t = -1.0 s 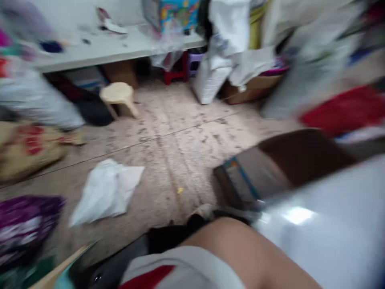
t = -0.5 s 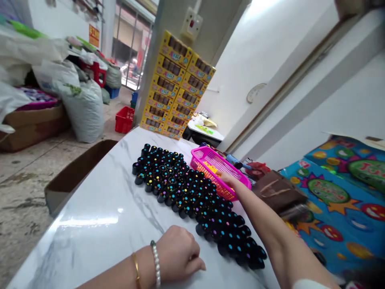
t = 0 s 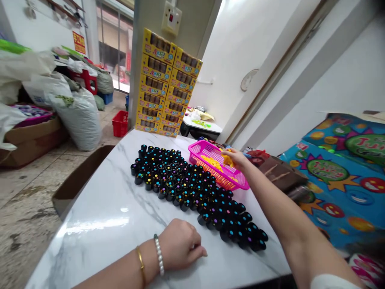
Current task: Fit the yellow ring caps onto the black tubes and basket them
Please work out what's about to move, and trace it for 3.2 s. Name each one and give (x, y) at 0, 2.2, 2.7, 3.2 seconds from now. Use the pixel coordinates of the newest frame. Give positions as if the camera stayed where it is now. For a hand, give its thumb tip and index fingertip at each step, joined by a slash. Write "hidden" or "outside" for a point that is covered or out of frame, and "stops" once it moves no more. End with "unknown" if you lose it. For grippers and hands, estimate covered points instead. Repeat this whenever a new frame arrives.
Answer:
handful of yellow ring caps: (227, 159) (140, 222) stops
left hand: (205, 255)/(195, 254) (198, 269)/(187, 270) (201, 270)/(192, 267) (210, 276)/(199, 269)
right hand: (221, 149)/(219, 149) (200, 163)/(198, 153) (209, 159)/(209, 157) unknown

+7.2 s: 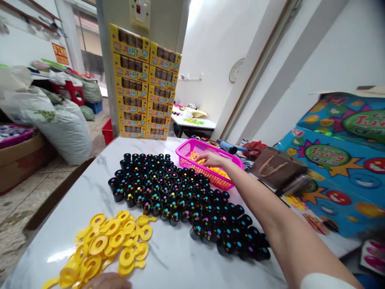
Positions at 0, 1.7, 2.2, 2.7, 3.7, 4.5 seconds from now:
small yellow-orange printed packet: hidden hidden hidden hidden outside (211, 276)
small yellow printed packet: hidden hidden hidden hidden outside (183, 278)

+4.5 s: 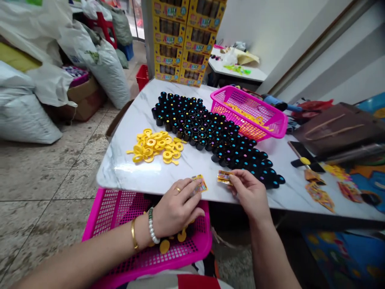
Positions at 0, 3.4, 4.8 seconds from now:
pink plastic basket of capped tubes: (147, 233) (131, 226) (142, 234)
small yellow-orange printed packet: (224, 177) (223, 202) (158, 212)
left hand: (204, 212)/(203, 194) (153, 274)/(157, 265) (147, 214)/(143, 219)
right hand: (229, 173)/(228, 173) (224, 193)/(223, 191) (159, 214)/(161, 224)

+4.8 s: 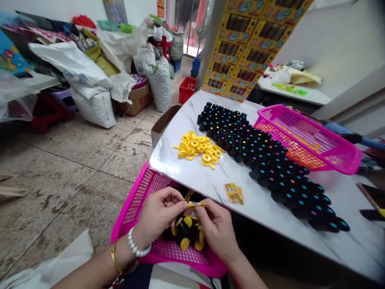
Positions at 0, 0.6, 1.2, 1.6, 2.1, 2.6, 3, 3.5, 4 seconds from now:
small yellow-orange printed packet: (196, 205) (194, 200) (195, 205) (196, 199) (208, 206) (229, 208) (237, 200) outside hidden
small yellow printed packet: (234, 193) (234, 193) (234, 193) (234, 193) (234, 193) (234, 193) (245, 197) outside hidden
left hand: (189, 202)/(183, 205) (192, 203)/(184, 196) (198, 205)/(190, 204) (195, 198)/(193, 201) (179, 191)/(177, 187) (166, 183)/(163, 181) (163, 192)/(160, 187) unknown
right hand: (197, 207)/(196, 217) (200, 204)/(197, 211) (256, 178)/(256, 176) (245, 191)/(243, 188) (216, 209)/(211, 202) (240, 207)/(232, 204) (243, 197)/(241, 200) outside unknown

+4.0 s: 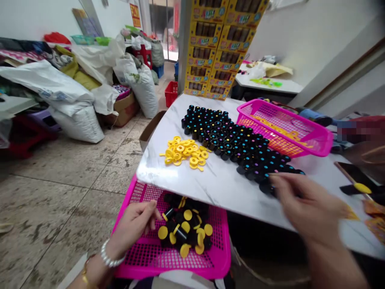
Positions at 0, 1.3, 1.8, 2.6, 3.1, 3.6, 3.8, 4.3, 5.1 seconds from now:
yellow ring cap: hidden (225, 181) (229, 186) (235, 181) (235, 182) (227, 186) (226, 185) (227, 184) (228, 188)
black tube: hidden (218, 155) (221, 166) (227, 182) (227, 182) (224, 188) stops
left hand: (159, 203)/(161, 219) (228, 158)/(227, 153) (231, 169)/(229, 169) (232, 182)/(232, 179) (237, 170)/(231, 176) (235, 174)/(230, 179) (235, 184)/(234, 178) (232, 187)/(233, 183) (232, 194)/(226, 184)

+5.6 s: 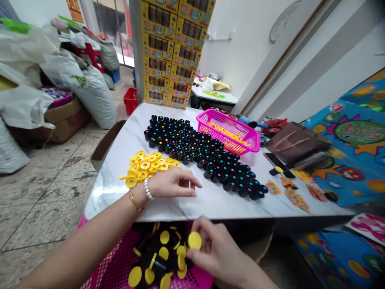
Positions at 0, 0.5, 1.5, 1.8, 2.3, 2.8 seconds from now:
yellow ring cap: hidden hidden (198, 207) (198, 189) stops
left hand: (196, 195)/(201, 189) (195, 179)/(194, 179) (194, 196)/(200, 182) (197, 199)/(199, 190) (198, 199)/(197, 194) (197, 199)/(197, 195)
right hand: (191, 247)/(194, 234) (210, 174)/(213, 177) (200, 207)/(197, 206) (200, 182)/(203, 188) (198, 183)/(200, 186) (198, 185)/(202, 188)

